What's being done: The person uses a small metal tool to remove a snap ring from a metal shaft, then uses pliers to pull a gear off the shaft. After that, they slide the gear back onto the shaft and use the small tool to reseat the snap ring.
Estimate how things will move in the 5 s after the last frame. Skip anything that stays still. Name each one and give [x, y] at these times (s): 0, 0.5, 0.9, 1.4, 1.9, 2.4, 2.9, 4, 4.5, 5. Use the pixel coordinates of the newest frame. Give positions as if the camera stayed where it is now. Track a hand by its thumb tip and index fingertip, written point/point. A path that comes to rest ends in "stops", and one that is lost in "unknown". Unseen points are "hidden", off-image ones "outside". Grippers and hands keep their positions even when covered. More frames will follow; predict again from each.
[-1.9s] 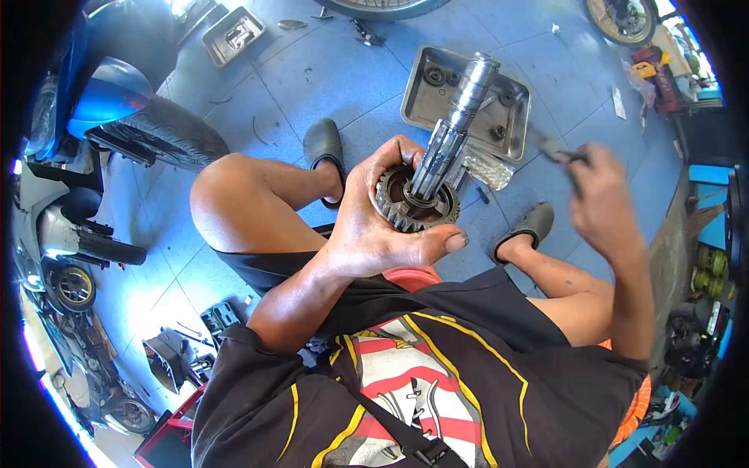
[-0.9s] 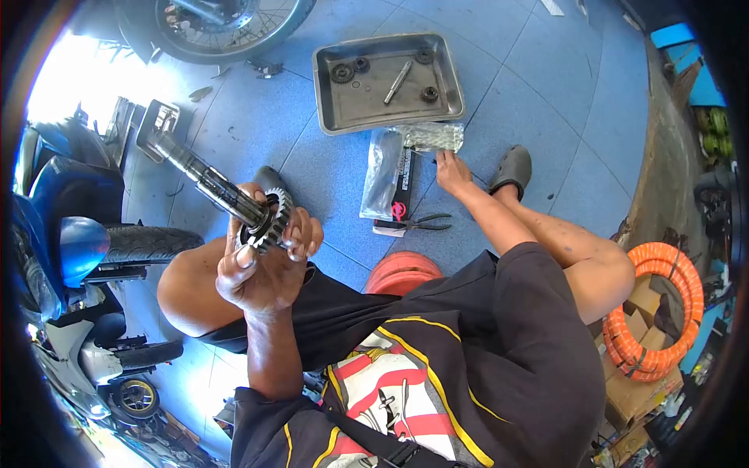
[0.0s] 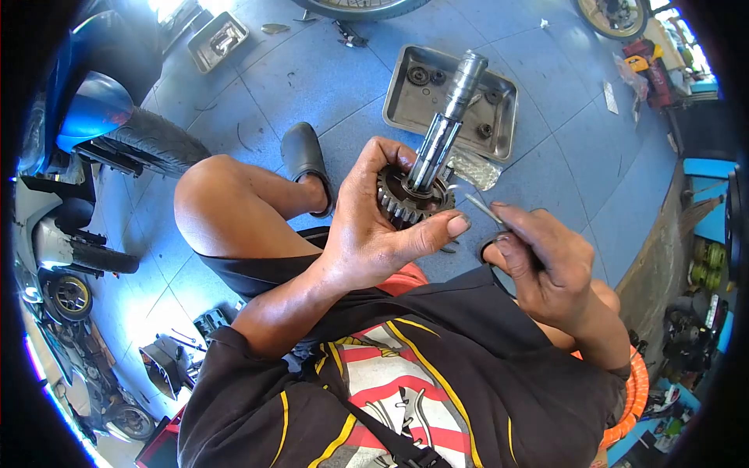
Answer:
splined metal shaft with gear: [427, 167] [424, 167] [421, 168] [419, 162] [424, 174] [435, 175] [438, 183] stops
small hook pick with black handle: [487, 212] [447, 199] [467, 192] [443, 179] [465, 199] [490, 209] [453, 207] [488, 224] [455, 208] [468, 223]
left hand: [468, 223]/[416, 169] [463, 218]/[411, 170] [453, 214]/[405, 168] [452, 214]/[403, 165] [443, 215]/[403, 169] [454, 235]/[419, 173] [455, 238]/[415, 175] [466, 234]/[424, 176] stops
right hand: [503, 237]/[502, 207] [477, 247]/[476, 211] [489, 234]/[485, 201] [474, 240]/[468, 199] [483, 244]/[478, 212] [487, 233]/[496, 218] [473, 231]/[486, 219] [497, 248]/[505, 242] [476, 248]/[490, 240] [481, 247]/[493, 242]

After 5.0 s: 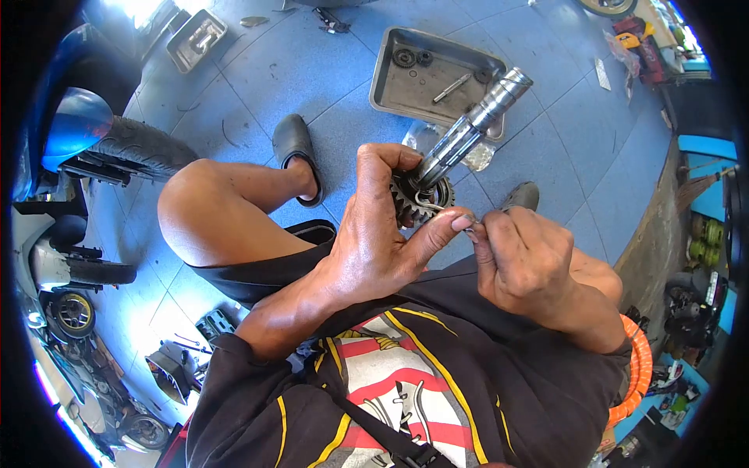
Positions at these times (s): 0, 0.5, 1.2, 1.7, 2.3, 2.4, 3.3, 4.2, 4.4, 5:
splined metal shaft with gear: [434, 167] [441, 172] [364, 149] [384, 168] [440, 211] [432, 195] [409, 187] [398, 191] stops
dark-handled snap ring pliers: [446, 226] [446, 226] [446, 226] [444, 218] [609, 208] [610, 208] [504, 161] [449, 197] [451, 200] [448, 203]
small hook pick with black handle: [468, 225] [452, 211] [452, 189] [458, 193] stops
left hand: [466, 226]/[412, 164] [465, 223]/[414, 161] [377, 176]/[375, 146] [386, 202]/[361, 151] [427, 268]/[416, 164] [367, 155]/[414, 132] [376, 153]/[400, 156] [360, 178]/[381, 160] stops
right hand: [480, 235]/[493, 230] [473, 237]/[486, 246] [447, 204]/[452, 197] [436, 225]/[437, 215] [556, 208]/[538, 203] [559, 216]/[544, 211] [535, 188]/[540, 175] [497, 199]/[495, 177] [500, 202]/[498, 181] [500, 211]/[500, 188]

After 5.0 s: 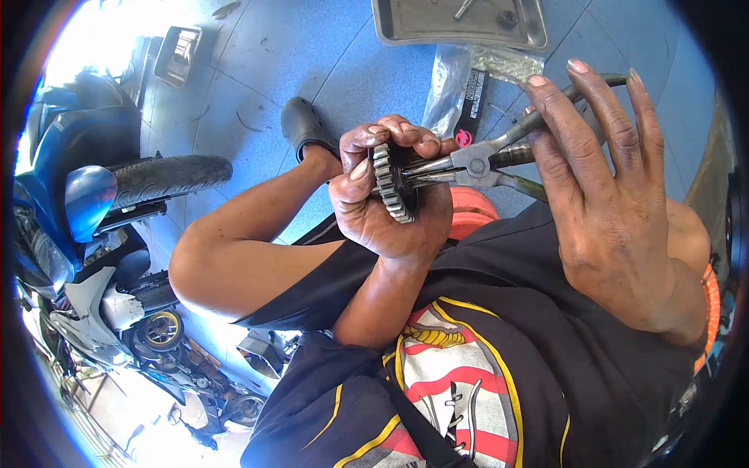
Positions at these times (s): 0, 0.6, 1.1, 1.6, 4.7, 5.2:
dark-handled snap ring pliers: [491, 165] [498, 170] [497, 163] [494, 162] [477, 165] [474, 174]
left hand: [349, 174]/[366, 140] [358, 186]/[368, 146] [367, 180]/[377, 143] [359, 172]/[370, 142] [354, 148]/[371, 135] [347, 148]/[366, 134]
right hand: [569, 173]/[565, 135] [566, 186]/[566, 145] [544, 177]/[545, 141] [542, 175]/[547, 144] [532, 142]/[526, 117] [518, 155]/[513, 121]

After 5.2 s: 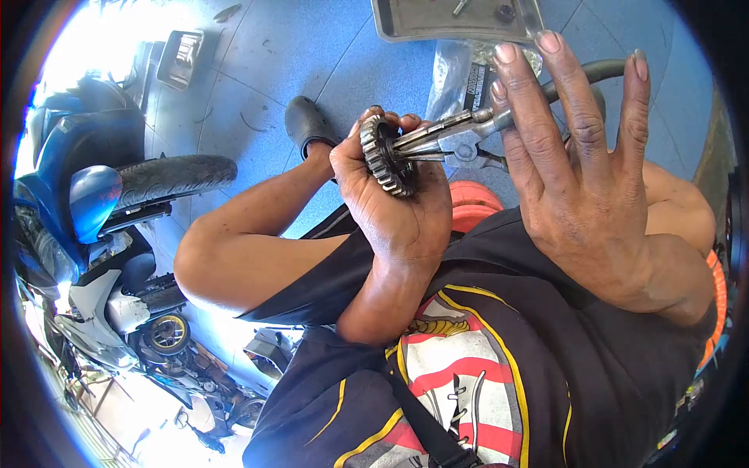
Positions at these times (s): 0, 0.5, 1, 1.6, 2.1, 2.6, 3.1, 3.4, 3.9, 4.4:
splined metal shaft with gear: [406, 146] [403, 155] [407, 149] [405, 152] [393, 148] stops
dark-handled snap ring pliers: [477, 149] [477, 145] [476, 138] [477, 140] [488, 112] [479, 145] [466, 144] [465, 143] [465, 153] [465, 155]
left hand: [353, 129]/[370, 116] [351, 133]/[371, 116] [362, 129]/[375, 116] [360, 134]/[375, 120] [336, 135]/[350, 120] [342, 134]/[361, 118] [346, 137]/[365, 119] [341, 137]/[359, 120] [335, 145]/[350, 124] [332, 144]/[348, 123]
right hand: [519, 131]/[512, 96] [520, 132]/[513, 98] [519, 130]/[523, 113] [519, 142]/[524, 125] [544, 120]/[545, 93] [546, 134]/[540, 99] [543, 128]/[533, 98] [542, 128]/[535, 103] [538, 137]/[530, 103] [522, 147]/[519, 111]

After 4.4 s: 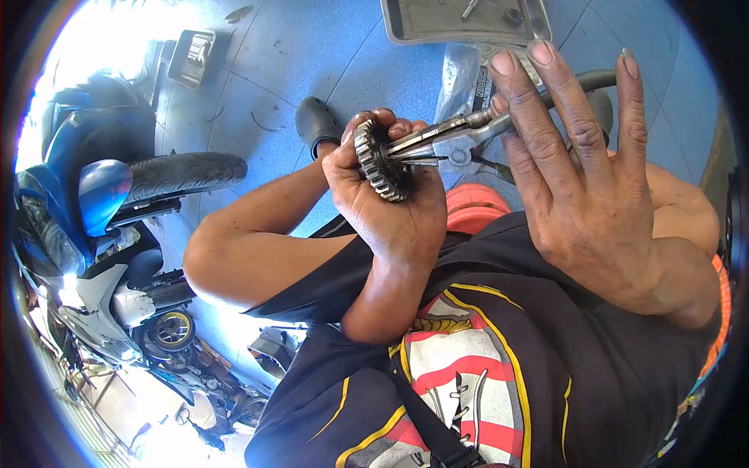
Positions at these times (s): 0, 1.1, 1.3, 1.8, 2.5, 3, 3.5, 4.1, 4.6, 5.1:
splined metal shaft with gear: [399, 150] [403, 152] [402, 152] [417, 152] [438, 162] [443, 166] [433, 168] [428, 161] [403, 172] [456, 176]
dark-handled snap ring pliers: [473, 153] [474, 144] [474, 142] [490, 149] [511, 159] [521, 169] [512, 168] [506, 162] [506, 222] [548, 236]
left hand: [344, 141]/[359, 121] [349, 136]/[368, 117] [353, 136]/[368, 115] [375, 130]/[395, 111] [395, 132]/[419, 117] [401, 134]/[428, 119] [397, 143]/[415, 122] [383, 138]/[399, 119] [322, 145]/[352, 115] [363, 142]/[409, 92]
right hand: [529, 146]/[525, 111] [532, 134]/[527, 99] [526, 144]/[517, 105] [565, 178]/[542, 138] [608, 213]/[564, 168] [615, 240]/[557, 176] [602, 221]/[552, 167] [601, 213]/[576, 150] [585, 287]/[610, 268] [615, 331]/[579, 316]

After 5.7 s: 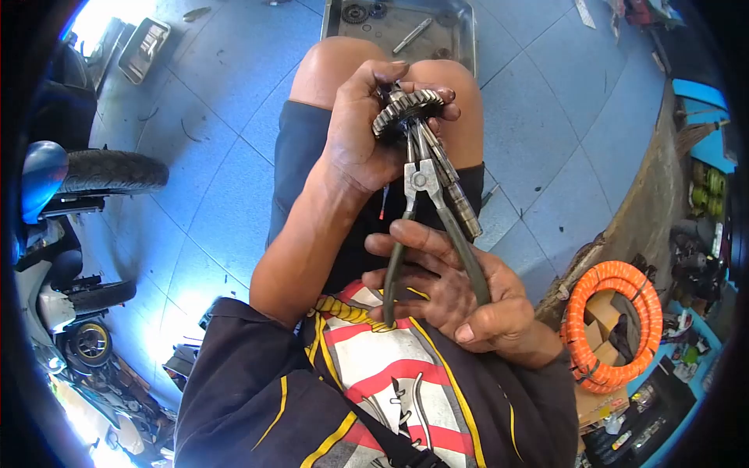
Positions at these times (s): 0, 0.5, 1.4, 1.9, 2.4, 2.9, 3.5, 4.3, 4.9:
splined metal shaft with gear: [414, 124] [411, 127] [409, 135] stops
dark-handled snap ring pliers: [424, 192] [414, 196] [413, 204] [413, 202] [403, 204] stops
left hand: [390, 63]/[441, 87] [396, 57]/[423, 94] [404, 62]/[429, 104] [400, 60]/[423, 100] [395, 63]/[418, 102] [403, 66]/[424, 108] [398, 66]/[417, 109] [394, 65]/[414, 107] [402, 69]/[420, 108]
right hand: [463, 341]/[391, 229] [474, 353]/[378, 223] [475, 347]/[382, 233] [484, 338]/[384, 225] [445, 370]/[380, 218] [454, 358]/[382, 223] [463, 356]/[386, 221] [439, 358]/[379, 216] [460, 351]/[378, 223]

